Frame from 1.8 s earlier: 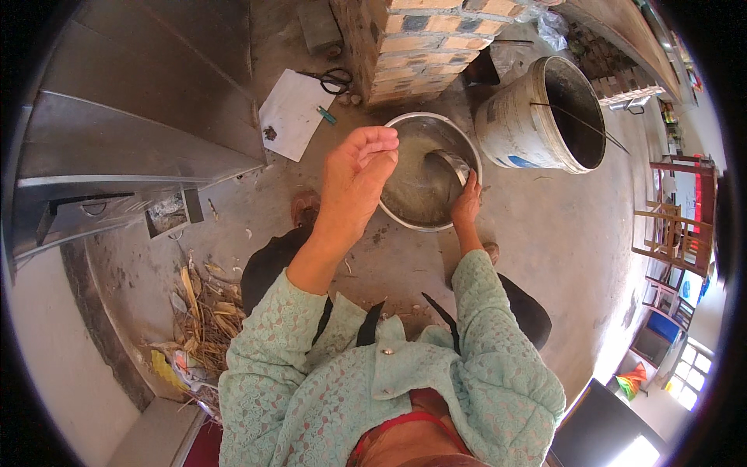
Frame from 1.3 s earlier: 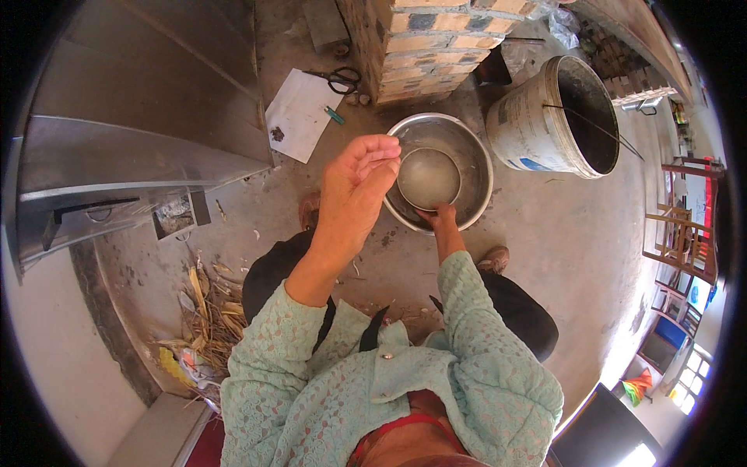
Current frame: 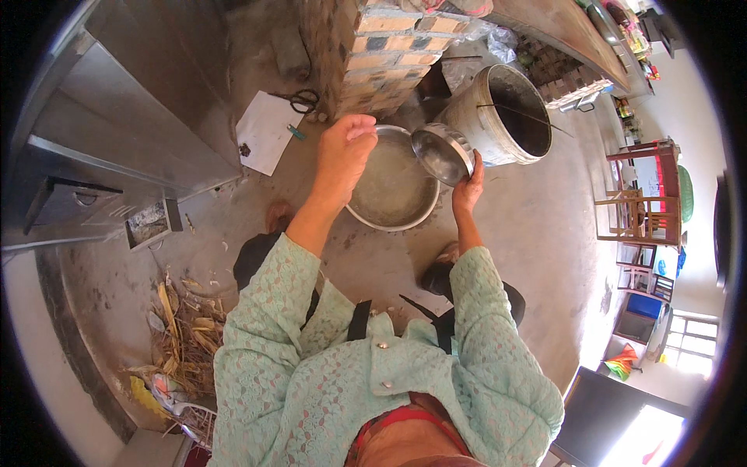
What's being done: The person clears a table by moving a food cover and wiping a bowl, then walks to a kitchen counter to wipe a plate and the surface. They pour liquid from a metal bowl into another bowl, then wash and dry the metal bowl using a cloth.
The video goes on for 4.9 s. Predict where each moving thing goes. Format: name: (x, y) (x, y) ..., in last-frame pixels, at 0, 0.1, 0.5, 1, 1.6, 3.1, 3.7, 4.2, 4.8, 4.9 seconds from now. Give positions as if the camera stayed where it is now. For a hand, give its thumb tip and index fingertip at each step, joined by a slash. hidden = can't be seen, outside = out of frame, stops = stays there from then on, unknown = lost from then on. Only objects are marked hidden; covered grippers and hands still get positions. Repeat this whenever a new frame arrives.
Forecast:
small fluted metal bowl: (442, 154) (443, 149) (460, 150) (441, 147) (407, 136) (427, 153) (426, 158) (436, 171) (429, 150) (420, 153)
gray cloth with pink stripes: (449, 5) (449, 5) (449, 5) (449, 5) outside (441, 168) (429, 173) (446, 177) (459, 203) (516, 193)
left hand: (374, 135)/(373, 122) (371, 136)/(369, 123) (390, 161)/(380, 134) (417, 174)/(415, 146) (379, 169)/(383, 140) (389, 176)/(388, 135) (382, 176)/(385, 137) (400, 187)/(410, 147) (384, 157)/(387, 119) (377, 155)/(380, 122)
right hand: (469, 175)/(477, 151) (475, 174)/(479, 145) (493, 172)/(500, 147) (466, 167)/(457, 154) outside (432, 179)/(430, 157) (408, 190)/(410, 166) (440, 180)/(454, 155) (478, 189)/(461, 177) (514, 187)/(497, 169)

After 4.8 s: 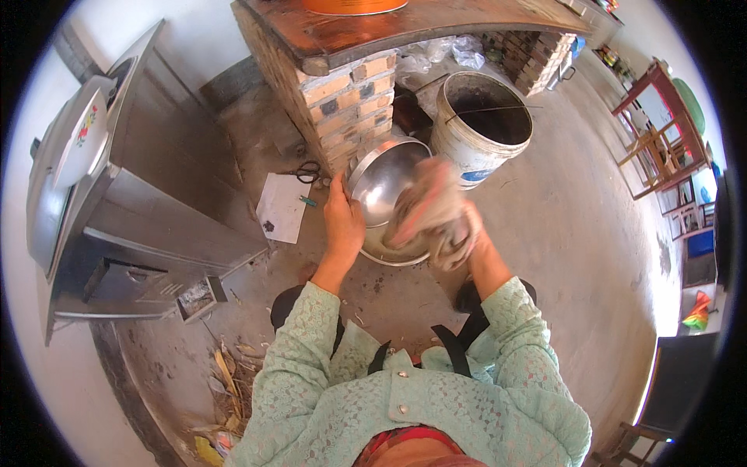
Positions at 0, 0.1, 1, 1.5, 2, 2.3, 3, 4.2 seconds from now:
small fluted metal bowl: (388, 181) (382, 186) (396, 209) (390, 179) (419, 165) (403, 196) (381, 164) (410, 198)
gray cloth with pink stripes: (433, 217) (478, 186) (413, 203) (409, 201) (433, 182) (438, 185) (391, 232) (466, 202)
left hand: (353, 200)/(344, 169) (347, 201)/(340, 174) (371, 204)/(371, 183) (346, 187)/(343, 168) (404, 201)/(394, 188) (378, 187)/(366, 170) (341, 183)/(337, 168) (387, 217)/(392, 204)
right hand: (447, 198)/(431, 194) (478, 182)/(454, 172) (419, 198)/(410, 172) (412, 198)/(415, 185) (437, 181)/(439, 169) (443, 173)/(447, 153) (386, 232)/(376, 229) (458, 172)/(439, 151)

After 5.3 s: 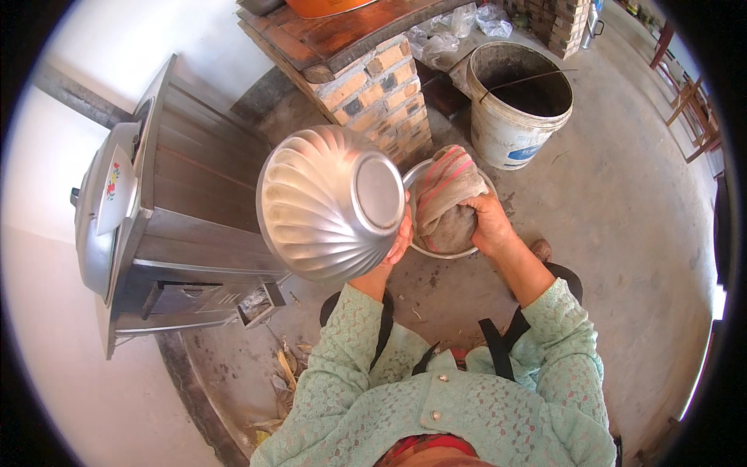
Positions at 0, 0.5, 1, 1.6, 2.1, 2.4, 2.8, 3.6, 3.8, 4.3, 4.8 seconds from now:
small fluted metal bowl: (331, 203) (342, 202) (410, 182) (421, 173) (436, 218) (454, 247) (442, 202) (457, 171) (450, 170) (439, 177) (438, 186)
gray cloth with pink stripes: (447, 200) (448, 199) (478, 191) (468, 241) (476, 182) (454, 206) (469, 199) (476, 202) (451, 224) (459, 206) (448, 230)
left hand: (356, 194)/(408, 196) (358, 195)/(411, 200) (398, 197)/(407, 183) (390, 191)/(392, 179) (412, 208)/(411, 202) (430, 227)/(429, 219) (395, 201)/(388, 189) (420, 200)/(402, 179) (414, 205)/(395, 181) (410, 210)/(391, 181) (392, 204)/(386, 183)
right hand: (458, 197)/(450, 174) (465, 200)/(454, 175) (484, 180)/(463, 163) (468, 188)/(449, 192) (478, 179)/(486, 146) (462, 202)/(453, 185) (467, 188)/(468, 172) (477, 187)/(479, 171) (446, 209)/(438, 202) (454, 190)/(460, 177) (445, 215)/(449, 201)

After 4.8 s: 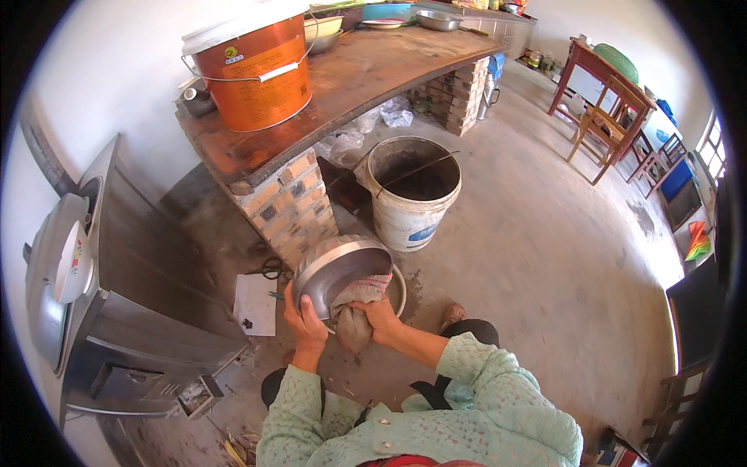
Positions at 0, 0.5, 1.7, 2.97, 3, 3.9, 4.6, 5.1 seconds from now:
small fluted metal bowl: (341, 277) (335, 189) (338, 61) (345, 63) stops
gray cloth with pink stripes: (356, 312) (360, 321) (365, 307) (377, 298) (376, 297) (399, 223) (77, 342) (111, 231)
white bowl with flower pattern: (74, 263) (74, 263) (74, 263) (73, 267) (74, 264) (232, 269) (285, 299) (311, 285)
left hand: (304, 295)/(298, 279) (299, 215)/(304, 208) (339, 73)/(330, 76) (63, 274)/(75, 278) (62, 269)/(76, 272) (227, 297)/(222, 274) (300, 305)/(276, 298) (298, 305)/(293, 293)
right hand: (350, 299)/(353, 288) (353, 314)/(351, 305) (357, 303)/(354, 299) (369, 282)/(366, 277) (370, 281)/(366, 276) (404, 210)/(397, 198) (93, 347)/(72, 334) (102, 230)/(109, 222)

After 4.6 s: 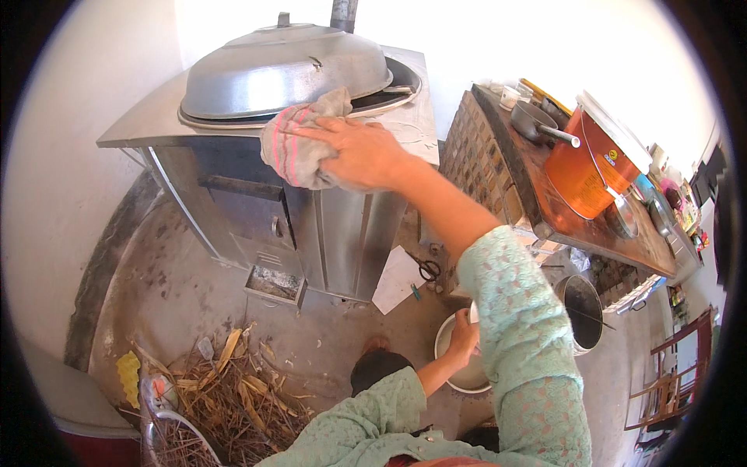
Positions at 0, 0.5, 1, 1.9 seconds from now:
gray cloth with pink stripes: (303, 142) (433, 129) (437, 168) (510, 354)
white bowl with flower pattern: (474, 318) (504, 328) (493, 324) (524, 357)
left hand: (485, 333)/(471, 311) (492, 333)/(482, 319) (489, 333)/(485, 317) (506, 345)/(507, 333)
right hand: (321, 171)/(304, 131) (433, 120)/(433, 121) (442, 161)/(437, 138) (503, 356)/(516, 338)

